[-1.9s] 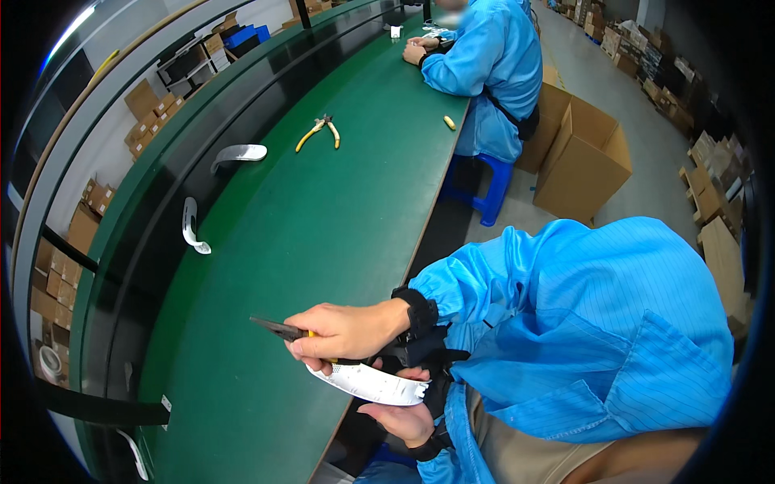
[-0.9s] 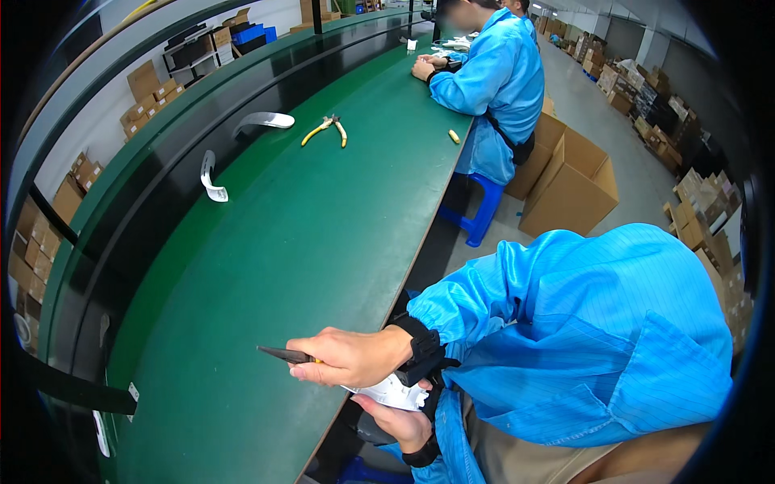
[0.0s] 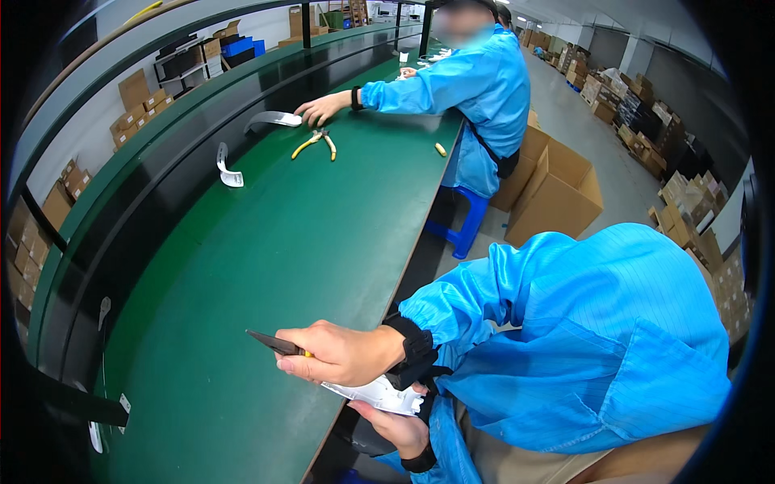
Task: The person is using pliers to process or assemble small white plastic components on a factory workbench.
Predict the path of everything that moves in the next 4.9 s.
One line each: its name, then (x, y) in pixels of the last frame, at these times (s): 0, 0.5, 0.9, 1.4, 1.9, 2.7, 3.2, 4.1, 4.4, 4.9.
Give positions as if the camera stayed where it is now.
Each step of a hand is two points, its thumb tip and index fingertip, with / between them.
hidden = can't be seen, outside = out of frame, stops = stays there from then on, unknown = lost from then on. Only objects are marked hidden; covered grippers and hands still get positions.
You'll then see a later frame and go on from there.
yellow and black needle-nose pliers: (293, 348) (309, 357) (297, 349) (300, 353) (306, 363) (292, 358) (295, 371) (306, 366) (307, 368) (323, 405)
curved white plastic shell: (371, 392) (373, 391) (373, 389) (338, 387) (331, 382) (352, 401) (325, 386) (321, 387) (318, 390) (306, 375)
left hand: (347, 405)/(352, 373) (347, 404)/(347, 375) (372, 407)/(377, 374) (361, 389)/(363, 379) (364, 387)/(370, 379) (357, 392)/(366, 386) (362, 392)/(357, 374) (369, 391)/(368, 376) (367, 394)/(368, 378) (366, 396)/(362, 383)
right hand: (283, 364)/(294, 364) (298, 372)/(308, 368) (288, 364)/(303, 358) (287, 370)/(301, 368) (294, 376)/(302, 370) (286, 372)/(301, 379) (284, 387)/(297, 383) (293, 380)/(301, 380) (294, 384)/(300, 382) (310, 420)/(314, 412)

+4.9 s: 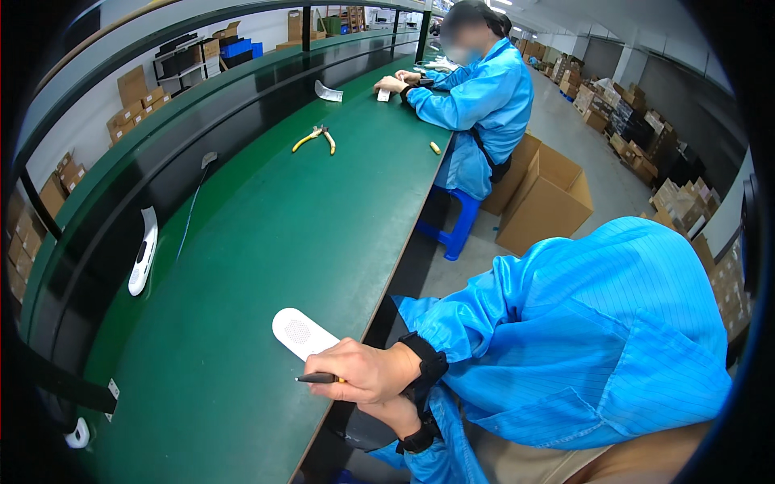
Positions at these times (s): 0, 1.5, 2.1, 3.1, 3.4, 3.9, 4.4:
yellow and black needle-nose pliers: (329, 378) (275, 236) (261, 229) (280, 246) (262, 261) (282, 279) (429, 134)
curved white plastic shell: (315, 342) (294, 268) (141, 215) (304, 95) stops
curved white plastic shell: (144, 252) (144, 252) (144, 252) (287, 280) (280, 306) (298, 311) hidden
left hand: (368, 377)/(364, 366) (308, 353)/(267, 309) (170, 233)/(154, 222) (235, 294)/(209, 275) (280, 324)/(277, 306) (270, 340)/(295, 321) (270, 344)/(297, 321)
right hand: (315, 392)/(319, 385) (267, 253)/(259, 260) (255, 241)/(256, 247) (276, 269)/(260, 274) (265, 280)/(254, 264) (285, 293)/(260, 273) (422, 148)/(434, 143)

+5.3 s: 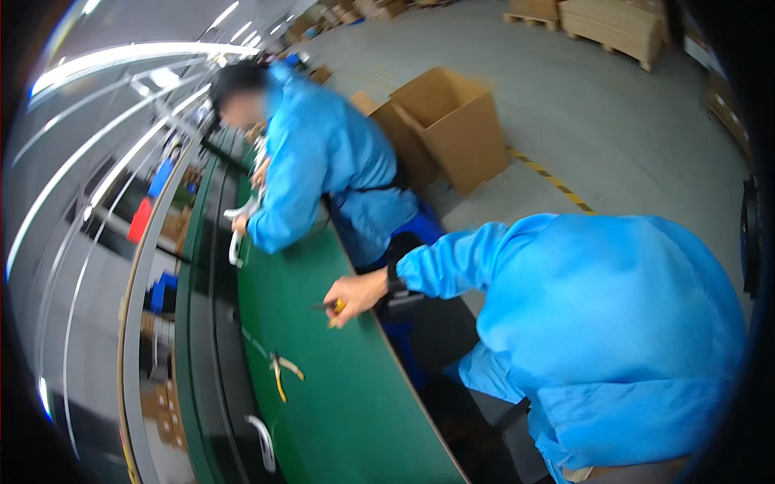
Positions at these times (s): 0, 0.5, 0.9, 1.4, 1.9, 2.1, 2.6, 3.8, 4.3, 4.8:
yellow and black needle-nose pliers: (335, 305) (357, 296) (319, 310) (327, 429) (301, 465) (289, 474) outside outside stops
curved white plastic shell: hidden hidden hidden (470, 482) (487, 460) (492, 450) (483, 448) (515, 439) (521, 430) (510, 433)
small yellow cylinder: (332, 323) (351, 314) (336, 324) (320, 335) stops
left hand: outside/(423, 465) (444, 466)/(439, 443) (451, 469)/(442, 451) (482, 480)/(469, 471) (489, 481)/(478, 472) (498, 476)/(492, 466) (490, 478)/(487, 466) (504, 476)/(499, 457) (505, 469)/(511, 449) (504, 474)/(509, 453)
right hand: (341, 326)/(340, 318) (362, 320)/(361, 314) (326, 321)/(330, 312) (329, 436)/(336, 439) (318, 474)/(303, 467) (311, 477)/(294, 471) outside outside outside outside

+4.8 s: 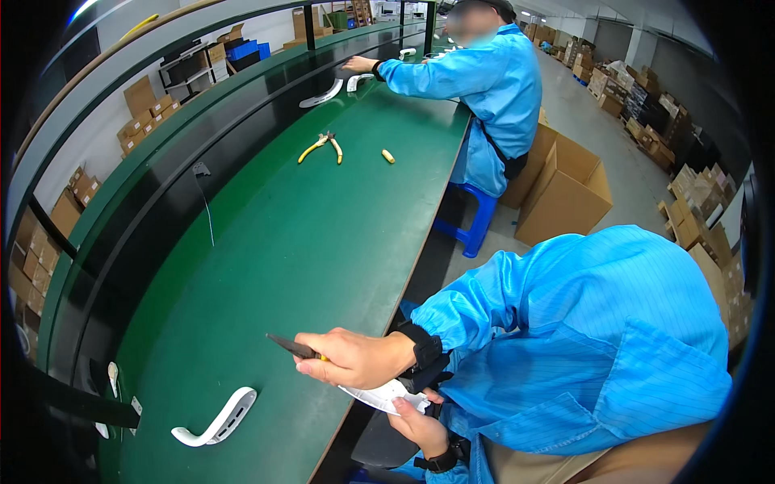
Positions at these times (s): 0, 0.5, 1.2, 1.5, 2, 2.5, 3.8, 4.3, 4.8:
yellow and black needle-nose pliers: (309, 352) (309, 336) (317, 355) (308, 317) (313, 355) (315, 355) (321, 382) (307, 362) (323, 326)
curved white plastic shell: (380, 394) (369, 387) (380, 397) (367, 377) (345, 392) (342, 386) (320, 355) (346, 391) (300, 359)
left hand: (393, 400)/(412, 387) (397, 397)/(402, 381) (402, 398)/(400, 382) (403, 390)/(399, 381) (378, 388)/(375, 382) (374, 383)/(376, 376) (374, 387)/(376, 376) (373, 389)/(377, 380) (351, 374)/(327, 363)
right hand: (300, 366)/(312, 365) (297, 352)/(307, 352) (310, 369)/(314, 360) (297, 335)/(302, 334) (305, 373)/(312, 367) (306, 372)/(311, 364) (311, 397)/(311, 389) (299, 386)/(306, 381) (331, 353)/(315, 337)

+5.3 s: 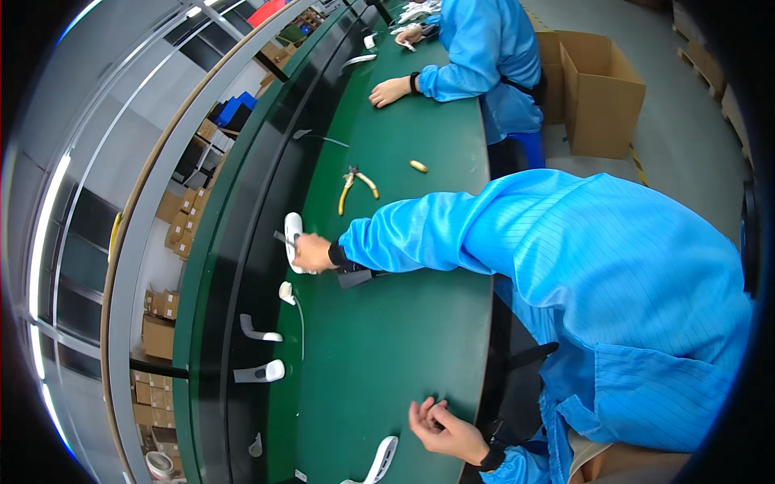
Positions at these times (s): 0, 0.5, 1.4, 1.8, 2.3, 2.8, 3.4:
yellow and black needle-nose pliers: (294, 244) (258, 314) (373, 328) (338, 355) (319, 325) (303, 296) (374, 297)
curved white plastic shell: (294, 240) (290, 223) (290, 223) (290, 223) hidden hidden hidden
curved white plastic shell: (257, 330) (248, 323) (396, 386) (406, 403) (392, 418) (390, 405) (333, 333)
curved white plastic shell: (262, 373) (262, 373) (262, 373) (262, 373) (263, 310) (278, 314) (274, 345)
left hand: (434, 412)/(415, 403) (425, 411)/(416, 404) (443, 407)/(419, 405) (435, 416)/(422, 408) (429, 423)/(413, 416) (421, 411)/(403, 403) (367, 433)/(341, 426)
right hand: (294, 264)/(301, 261) (269, 319)/(266, 314) (367, 340)/(380, 342) (354, 372)/(359, 365) (292, 304)/(285, 293) (285, 300)/(297, 316) (348, 297)/(352, 325)

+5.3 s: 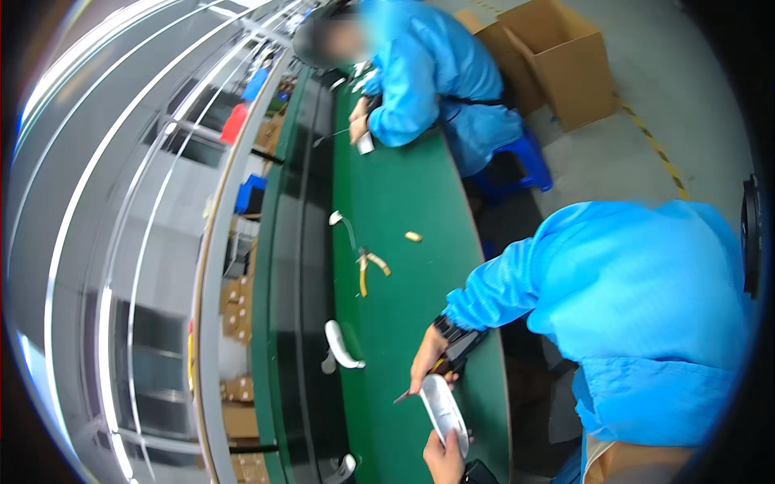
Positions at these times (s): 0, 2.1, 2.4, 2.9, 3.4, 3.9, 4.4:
yellow-handled cutting pliers: (366, 260) (366, 260) (362, 286) (350, 289) (390, 393) (397, 395) (397, 399)
curved white plastic shell: (444, 413) (442, 449) (445, 449) (436, 446) (437, 445) (437, 445) (441, 438)
left hand: (462, 428)/(452, 423) (452, 457)/(446, 444) (456, 454)/(448, 444) (450, 451)/(440, 439) (453, 449)/(449, 440) stops
right hand: (411, 394)/(437, 396) (352, 275)/(334, 282) (380, 279)/(362, 288) (353, 292)/(348, 284) (363, 370)/(367, 385) (367, 376)/(369, 391) (360, 381)/(364, 394)

